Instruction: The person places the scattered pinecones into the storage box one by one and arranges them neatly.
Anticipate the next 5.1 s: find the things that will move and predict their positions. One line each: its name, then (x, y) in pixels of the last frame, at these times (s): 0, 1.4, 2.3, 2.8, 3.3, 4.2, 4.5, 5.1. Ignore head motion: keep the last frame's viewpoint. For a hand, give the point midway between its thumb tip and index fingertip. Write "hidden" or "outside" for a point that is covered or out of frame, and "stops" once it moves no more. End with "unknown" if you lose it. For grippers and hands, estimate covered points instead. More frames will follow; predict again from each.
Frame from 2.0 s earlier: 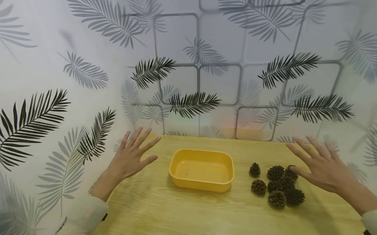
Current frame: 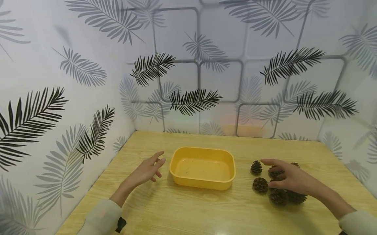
small round brown pinecone: (260, 185) (260, 185) (259, 184) (256, 179) (252, 171) (227, 155) (222, 153) (208, 153)
left hand: (167, 152) (174, 157) (177, 160) stops
right hand: (258, 167) (253, 177) (250, 180) (247, 174) (245, 165) (222, 149) (217, 148) (205, 147)

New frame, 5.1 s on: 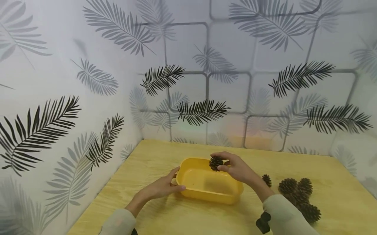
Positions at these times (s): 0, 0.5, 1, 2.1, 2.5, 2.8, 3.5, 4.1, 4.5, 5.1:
small round brown pinecone: (216, 163) (211, 164) (203, 167) (194, 172) stops
right hand: (213, 157) (207, 158) (201, 161) (193, 167) (194, 166) (196, 164) (200, 159) (211, 157) (223, 157) (239, 157)

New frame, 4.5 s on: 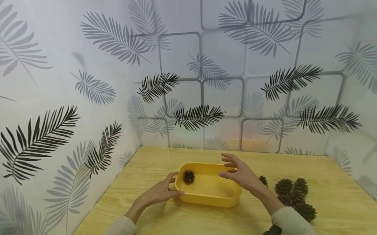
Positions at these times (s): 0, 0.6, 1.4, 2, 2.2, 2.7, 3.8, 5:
right hand: (219, 159) (234, 159) (251, 162) (254, 163) (254, 165) (252, 169) (251, 175) (250, 175)

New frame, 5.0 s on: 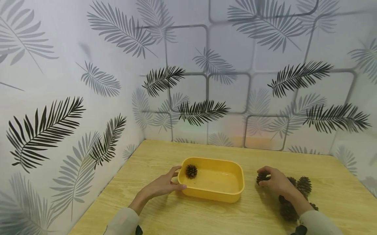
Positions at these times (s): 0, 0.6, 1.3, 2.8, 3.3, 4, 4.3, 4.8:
small pointed dark pinecone: (263, 179) (263, 177) (259, 171) (248, 165) (242, 164) (229, 166) (223, 167) (214, 169)
right hand: (253, 172) (253, 170) (250, 164) (239, 159) (234, 158) (222, 159) (216, 160) (209, 162)

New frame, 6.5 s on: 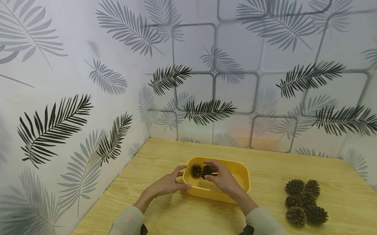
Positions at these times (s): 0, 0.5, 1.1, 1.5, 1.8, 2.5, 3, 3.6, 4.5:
small pointed dark pinecone: (207, 172) (203, 171) (200, 174) (197, 178) (196, 179) (191, 182) stops
right hand: (203, 165) (200, 166) (196, 170) (195, 174) (195, 175) (195, 175) (195, 173) (197, 167) (209, 166)

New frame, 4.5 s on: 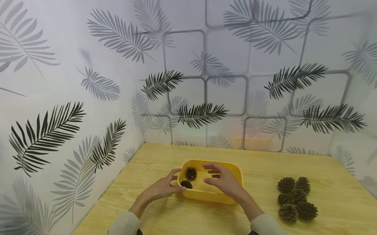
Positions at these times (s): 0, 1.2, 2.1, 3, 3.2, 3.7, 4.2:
right hand: (202, 168) (231, 165) (262, 169) (282, 184) (283, 188) (280, 196) (276, 200)

